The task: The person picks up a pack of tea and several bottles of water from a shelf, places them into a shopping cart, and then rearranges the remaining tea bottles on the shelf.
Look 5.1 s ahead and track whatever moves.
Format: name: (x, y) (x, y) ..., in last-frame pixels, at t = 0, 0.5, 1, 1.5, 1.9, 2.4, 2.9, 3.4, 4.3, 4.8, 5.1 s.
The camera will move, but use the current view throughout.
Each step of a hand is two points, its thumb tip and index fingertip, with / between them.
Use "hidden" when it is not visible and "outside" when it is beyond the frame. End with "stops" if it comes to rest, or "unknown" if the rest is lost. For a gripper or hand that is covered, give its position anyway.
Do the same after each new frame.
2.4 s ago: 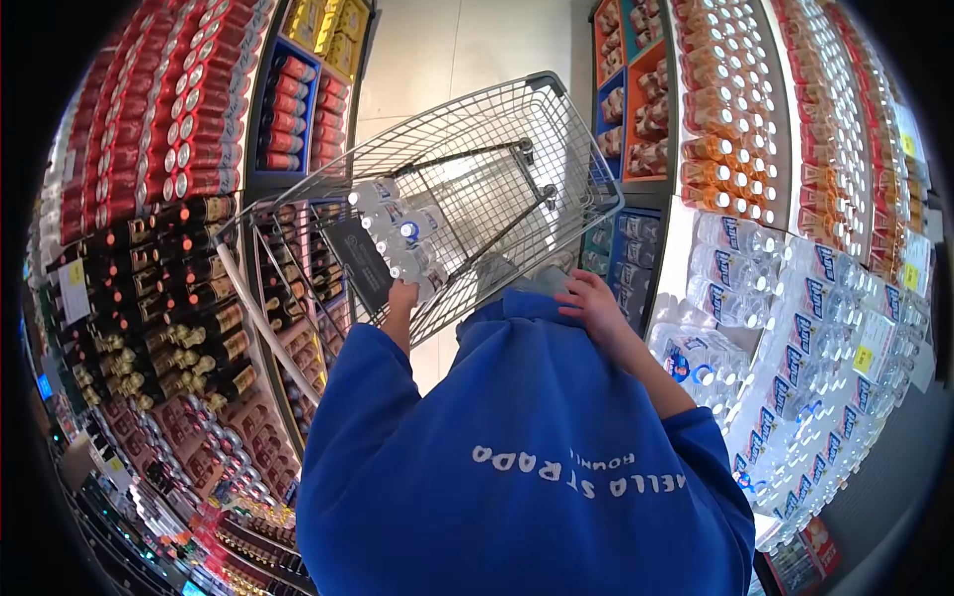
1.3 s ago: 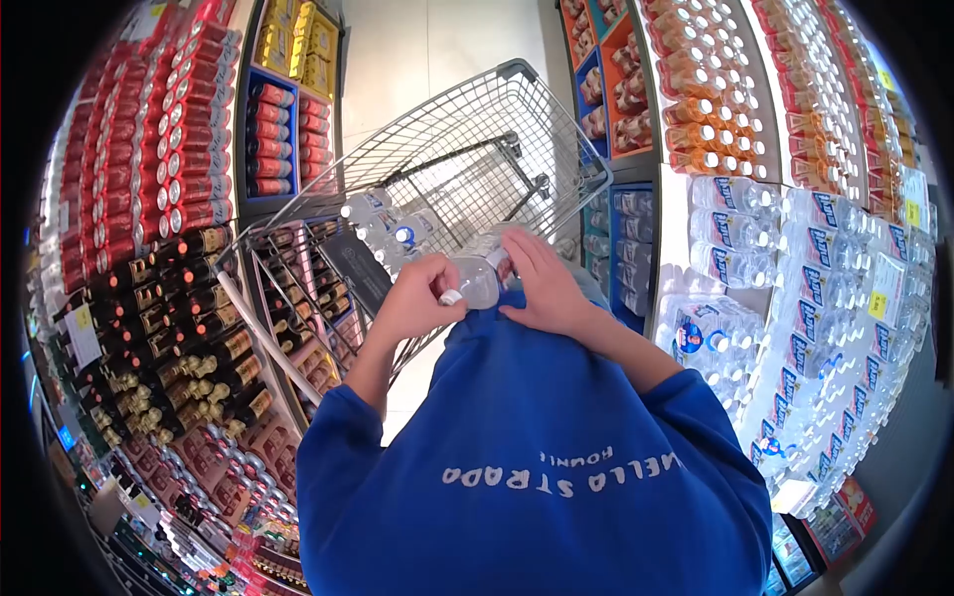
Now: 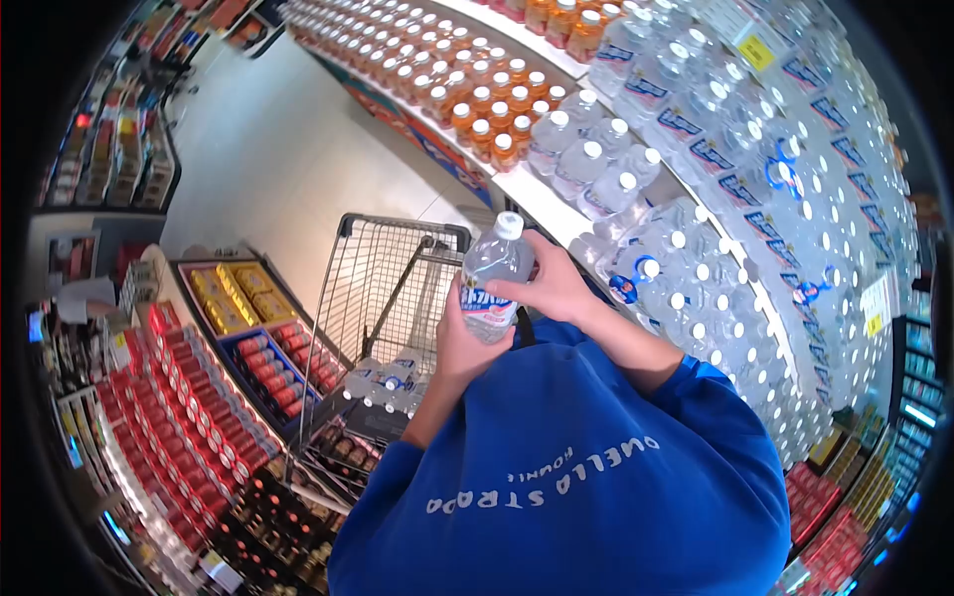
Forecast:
clear water bottle with white cap: (495, 279) (533, 299) (541, 290) (541, 273) (558, 236) (576, 219) (578, 215) (582, 213) stops
left hand: (511, 330)/(459, 275) (520, 333)/(504, 278) (525, 324)/(513, 265) (541, 302)/(518, 250) (575, 264)/(563, 225) (588, 249)/(572, 213) (588, 243)/(565, 210) (575, 234)/(552, 218) (565, 234)/(573, 225) (564, 245)/(559, 226) (568, 252)/(553, 222)
right hand: (491, 287)/(502, 246) (549, 296)/(576, 274) (570, 302)/(587, 279) (568, 290)/(576, 272) (561, 253)/(574, 233) (585, 235)/(597, 216) (586, 220)/(601, 205) stops

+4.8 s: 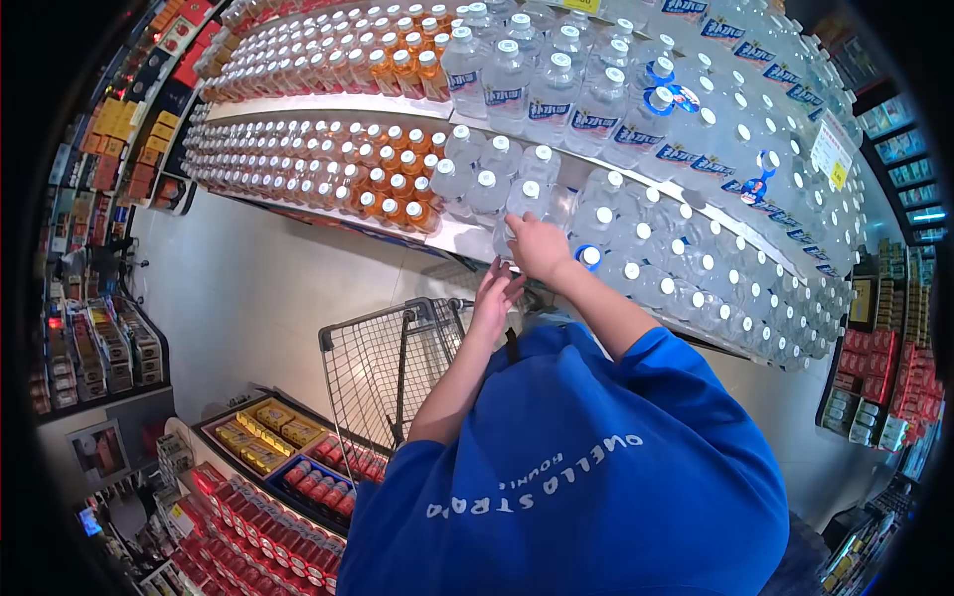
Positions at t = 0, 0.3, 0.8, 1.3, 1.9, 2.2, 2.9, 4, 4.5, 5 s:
left hand: (504, 275)/(496, 258) (512, 279)/(489, 257) (526, 262)/(488, 246) (529, 255)/(487, 232) (529, 253)/(487, 229) (530, 254)/(491, 229) (524, 255)/(495, 240) (466, 303)/(458, 292) (470, 449)/(470, 456) (459, 460)/(459, 472)
right hand: (512, 245)/(513, 224) (514, 246)/(514, 224) (524, 181)/(549, 185) (544, 146)/(507, 166) (545, 145)/(519, 167) (544, 150)/(523, 177) (516, 250)/(519, 231) (509, 252)/(518, 235) (471, 375)/(468, 363) (475, 407)/(471, 394)

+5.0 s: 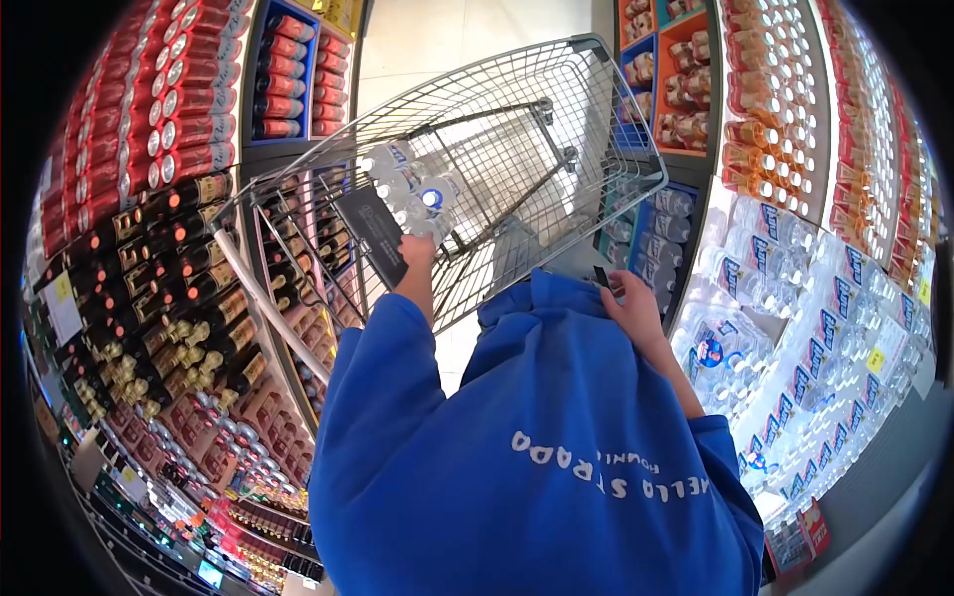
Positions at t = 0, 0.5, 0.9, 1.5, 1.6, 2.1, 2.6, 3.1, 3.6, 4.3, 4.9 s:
clear water bottle with white cap: (422, 231) (454, 237) (523, 248) (727, 310) (739, 306) (732, 299) (737, 310) (747, 243) (764, 253) (741, 258) (746, 256)
left hand: (432, 233)/(411, 236) (451, 241)/(441, 241) (513, 261)/(504, 259) (738, 338)/(768, 300) (733, 331)/(756, 288) (722, 348)/(732, 314) (730, 311)/(722, 314) (733, 228)/(724, 229) (749, 237)/(729, 218) (755, 255)/(727, 233) (627, 192)/(624, 185)
right hand: (604, 291)/(612, 278) (596, 294)/(605, 277) (578, 304)/(595, 246) (721, 346)/(749, 315) (747, 351)/(770, 327) (782, 333)/(765, 299) (813, 336)/(799, 325) (797, 285)/(798, 292) (785, 263)/(790, 265) (776, 272)/(782, 272) (800, 289)/(815, 286)

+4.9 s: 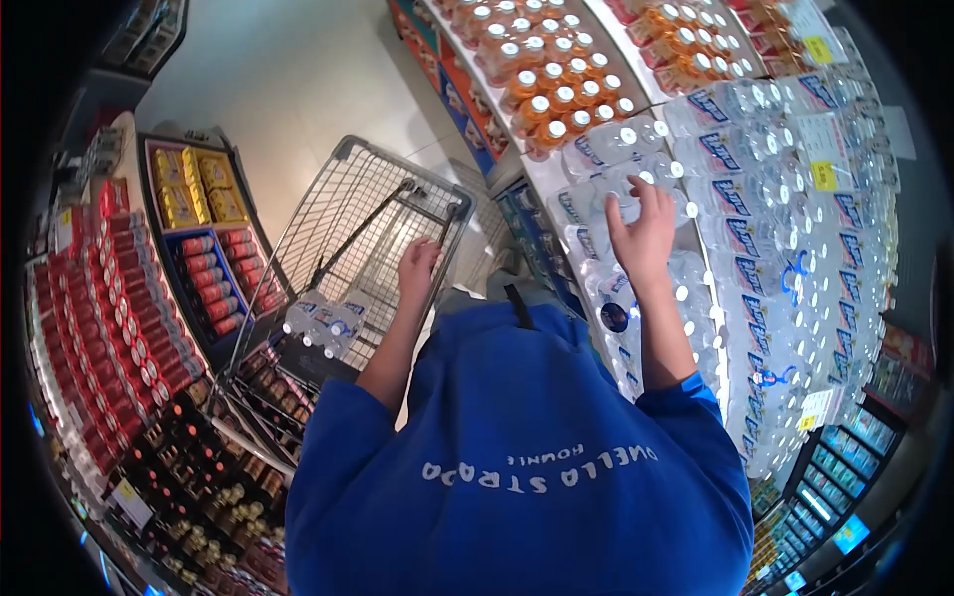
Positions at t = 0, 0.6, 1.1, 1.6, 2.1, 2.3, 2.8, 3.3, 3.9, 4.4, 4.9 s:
water bottle with blue neck tag: (344, 322) (344, 322) (344, 310) (338, 328) (416, 338) (475, 239) (552, 158) (569, 157) (574, 159) stops
metal wire shopping cart: (358, 276) (358, 276) (358, 276) (358, 276) (358, 276) (358, 276) (358, 276) (358, 276) (358, 276) (358, 276) (336, 275)
left hand: (428, 244)/(431, 237) (345, 345)/(330, 353) (345, 312)/(333, 321) (341, 345)/(328, 338) (405, 355)/(408, 326) (423, 282)/(411, 262) (525, 165)/(543, 168) (545, 160)/(555, 167) (549, 170)/(564, 176) (422, 267)/(417, 258) (403, 340)/(397, 329)
right hand: (612, 200)/(632, 180) (432, 328)/(427, 307) (429, 344)/(425, 325) (409, 360)/(394, 326) (426, 354)/(411, 306) (473, 266)/(496, 213) (549, 176)/(585, 134) (567, 166)/(598, 146) (566, 186)/(606, 146) (467, 280)/(470, 240) (437, 307)/(440, 279)

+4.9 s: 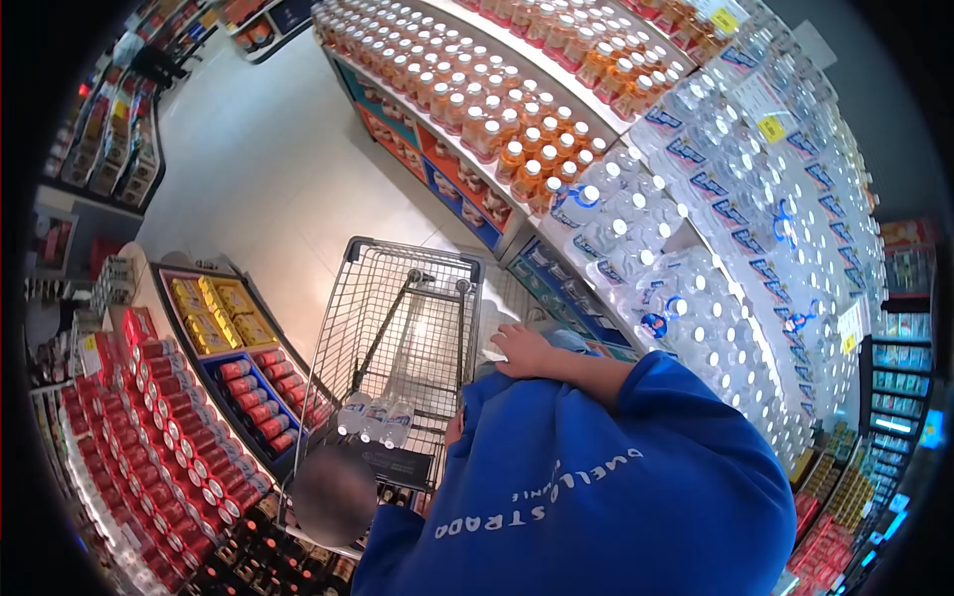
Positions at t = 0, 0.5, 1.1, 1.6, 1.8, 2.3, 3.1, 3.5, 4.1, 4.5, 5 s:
metal wire shopping cart: (395, 365) (372, 334) (365, 291) (357, 232) (350, 217) (344, 170) outside stops
left hand: (469, 412)/(460, 405) (435, 383)/(422, 371) (424, 346)/(408, 325) (403, 313)/(389, 291) (391, 309)/(376, 291) (378, 254)/(378, 245) (521, 99)/(529, 90) (536, 116)/(549, 107) (533, 123)/(549, 106) (524, 166)/(560, 143) (544, 155)/(561, 146)
right hand: (501, 366)/(496, 342) (512, 346)/(517, 325) (507, 320)/(515, 299) (502, 245)/(508, 226) (502, 215)/(516, 196) (536, 168)/(541, 196) (567, 182)/(540, 194) (566, 180)/(537, 189) (554, 173)/(536, 179) (555, 169)/(538, 185) (557, 157)/(573, 178)

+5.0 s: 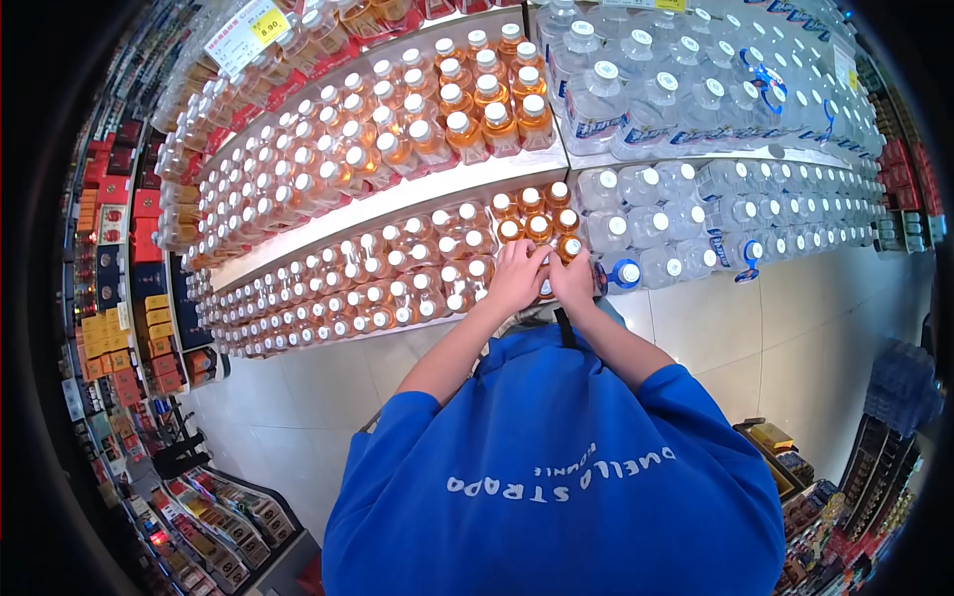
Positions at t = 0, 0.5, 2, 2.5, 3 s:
left hand: (548, 273)/(548, 248) (539, 267)/(539, 248) (507, 207)/(507, 193) (508, 215)/(501, 193) (511, 309)/(511, 301)
right hand: (552, 253)/(578, 244) (551, 249)/(571, 238) (543, 211)/(569, 194) (536, 224)/(568, 195) (698, 303)/(690, 303)

